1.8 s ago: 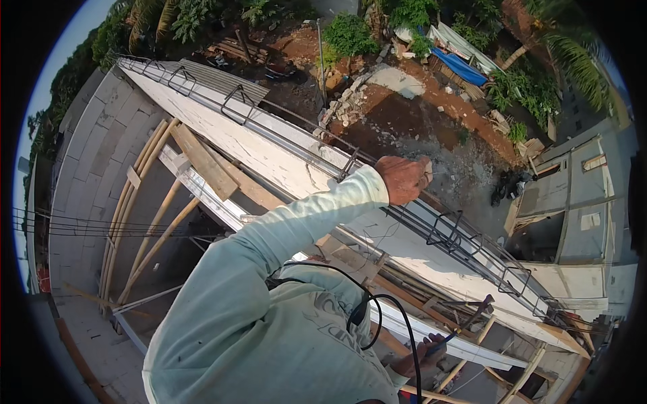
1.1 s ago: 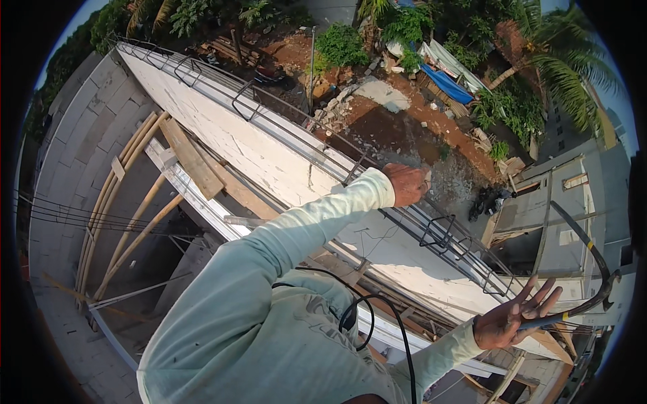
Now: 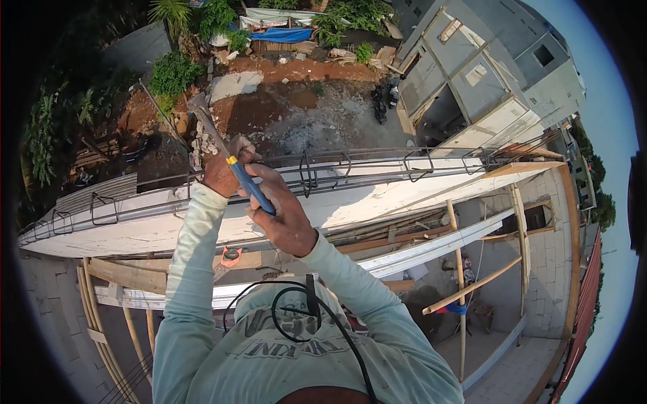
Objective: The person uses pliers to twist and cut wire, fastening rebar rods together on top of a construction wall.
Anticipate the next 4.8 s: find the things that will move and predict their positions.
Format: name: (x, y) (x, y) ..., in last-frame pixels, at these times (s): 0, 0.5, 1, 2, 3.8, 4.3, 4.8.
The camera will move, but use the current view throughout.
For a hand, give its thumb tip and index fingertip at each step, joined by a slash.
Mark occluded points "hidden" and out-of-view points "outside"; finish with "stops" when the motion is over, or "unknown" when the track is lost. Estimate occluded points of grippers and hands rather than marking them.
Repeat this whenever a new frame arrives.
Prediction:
blue-handled pliers with yellow bands: (231, 159) (260, 149) (201, 176) (185, 171) (421, 123) (425, 166) (445, 164)
left hand: (250, 145)/(248, 149) (265, 153)/(258, 144) (274, 161)/(269, 145) (274, 167)/(276, 163) (265, 152)/(260, 146) (257, 148)/(255, 145) (255, 148)/(254, 152)
right hand: (257, 207)/(252, 196) (298, 206)/(302, 197) (252, 178)/(257, 180) (233, 148)/(243, 153) (423, 192)/(426, 181) (428, 208)/(433, 195) (443, 197)/(450, 187)

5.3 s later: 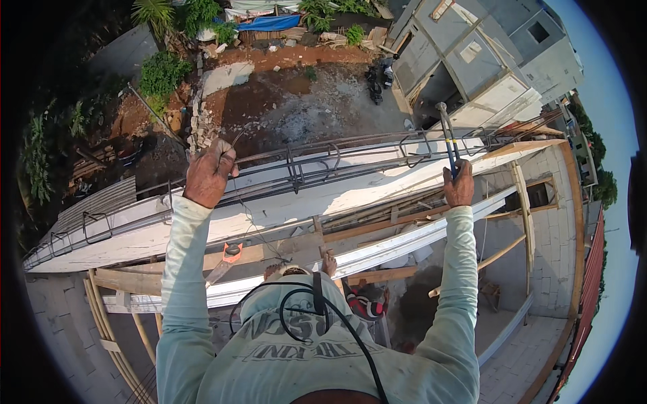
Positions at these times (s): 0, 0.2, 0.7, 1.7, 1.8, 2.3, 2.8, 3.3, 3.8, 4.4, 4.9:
thin piece of tie wire: (231, 144) (236, 140) (244, 142) (239, 150) (243, 140) (280, 117) (254, 142) (258, 132) (260, 130) (264, 118) (217, 176)
left hand: (228, 149)/(230, 153) (229, 149)/(229, 154) (244, 153)/(240, 150) (238, 152)/(234, 149) (243, 152)/(236, 147) (246, 160)/(240, 153) (242, 157)/(237, 145) (181, 172)/(187, 168) (194, 175)/(198, 180) stops
right hand: (446, 167)/(457, 161) (442, 164)/(461, 159) (454, 143)/(476, 138) (243, 142)/(247, 147) (240, 132)/(242, 144) (276, 128)/(282, 131) (260, 149)/(264, 137) (262, 145)/(264, 138) (263, 143)/(265, 139) (258, 117)/(267, 120) (222, 186)/(228, 182)

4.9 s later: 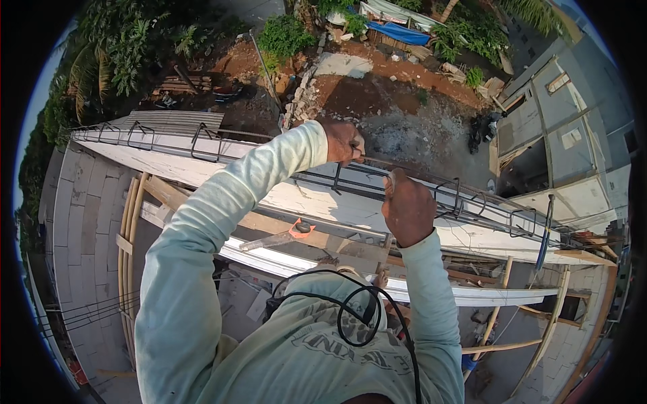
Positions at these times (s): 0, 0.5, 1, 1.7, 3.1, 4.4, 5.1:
thin piece of tie wire: (379, 168) (371, 158) (365, 158) (368, 156) (368, 151) (359, 154) (370, 150)
left hand: (355, 152)/(356, 158) (357, 152)/(359, 151) (357, 152)/(361, 149) (357, 152)/(370, 144) (356, 151)/(367, 146) stops
right hand: (387, 180)/(393, 180) (376, 177)/(383, 164) (369, 177)/(374, 165) (375, 181)/(372, 166) (377, 152)/(380, 142) (361, 160)/(373, 148) (480, 151)/(486, 138)

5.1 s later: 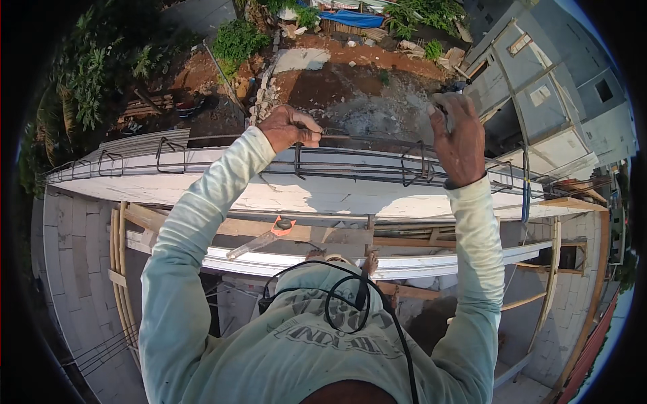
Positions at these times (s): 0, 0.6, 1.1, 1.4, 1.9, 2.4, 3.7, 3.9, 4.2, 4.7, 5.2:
blue-handled pliers with yellow bands: (526, 185) (522, 180) (522, 176) (538, 168) (461, 109) (388, 111) (384, 121) (375, 130) (370, 143) (375, 154) (378, 158)
thin piece of tie wire: (326, 132) (317, 136) (317, 134) (319, 137) (328, 135) (329, 132) (341, 131) (331, 134) (325, 137) hidden hidden
left hand: (315, 135)/(318, 131) (312, 137)/(313, 134) (310, 136)/(310, 133) (312, 137)/(311, 135) (318, 136)/(321, 136) (321, 136)/(324, 134) (327, 137)/(335, 130) (322, 138)/(329, 134) (325, 137)/(333, 131) (357, 194)/(368, 184) (360, 133)/(405, 129)
right hand: (434, 111)/(439, 97) (526, 197)/(533, 193) (517, 197)/(524, 181) (528, 191)/(531, 185) (496, 140)/(482, 118) (449, 120)/(419, 106) (431, 125)/(412, 100) (401, 139)/(414, 134) (389, 144)/(406, 156) (392, 155)/(408, 171) (392, 162)/(403, 178)

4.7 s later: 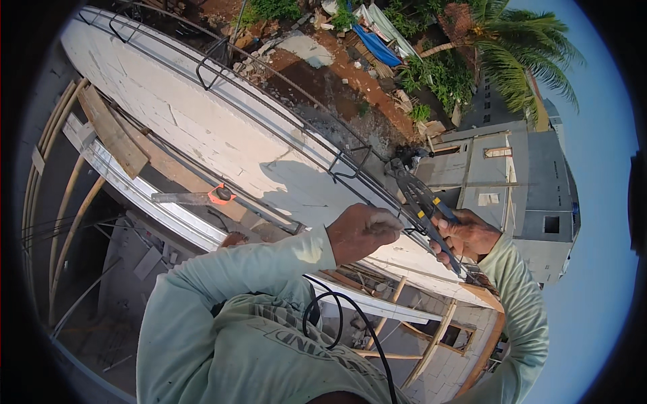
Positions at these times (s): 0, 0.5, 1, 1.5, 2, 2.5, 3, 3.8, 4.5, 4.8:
blue-handled pliers with yellow bands: (426, 205) (424, 209) (412, 227) (399, 225) (395, 220) (391, 221) (395, 220) (423, 216) (430, 215) (434, 218)
left hand: (397, 227)/(401, 222) (422, 183)/(440, 196) (415, 184)/(428, 193) (405, 184)/(419, 195) (403, 187)/(415, 199) (402, 190)/(410, 206) (409, 192)/(419, 203) (425, 193)/(427, 208) (432, 176)/(434, 199) (430, 168)/(436, 192)
right hand: (441, 215)/(437, 229) (438, 219)/(430, 231) (454, 215)/(460, 220) (416, 194)/(419, 176) (431, 193)/(437, 179) (441, 228)/(441, 212) (437, 241)/(431, 234) (419, 264)/(445, 227) (438, 257)/(450, 239) (445, 255)/(468, 218)

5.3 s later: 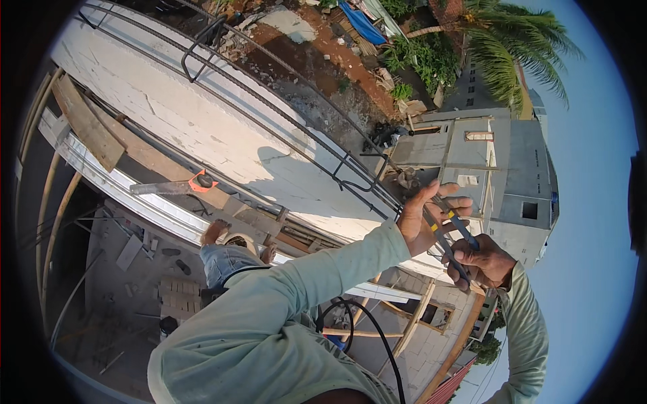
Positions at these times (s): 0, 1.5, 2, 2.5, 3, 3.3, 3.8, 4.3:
left hand: (431, 174)/(451, 191) (440, 168)/(444, 196) (430, 173)/(449, 192) (442, 171)/(446, 201) (436, 167)/(447, 193) (424, 175)/(448, 189) (437, 172)/(437, 199) (426, 175)/(446, 196)
right hand: (457, 250)/(450, 259) (459, 253)/(476, 217) (470, 244)/(473, 239) (454, 258)/(458, 233) (479, 240)/(485, 216) (469, 239)/(469, 235) (458, 244)/(470, 222) (470, 247)/(474, 222)

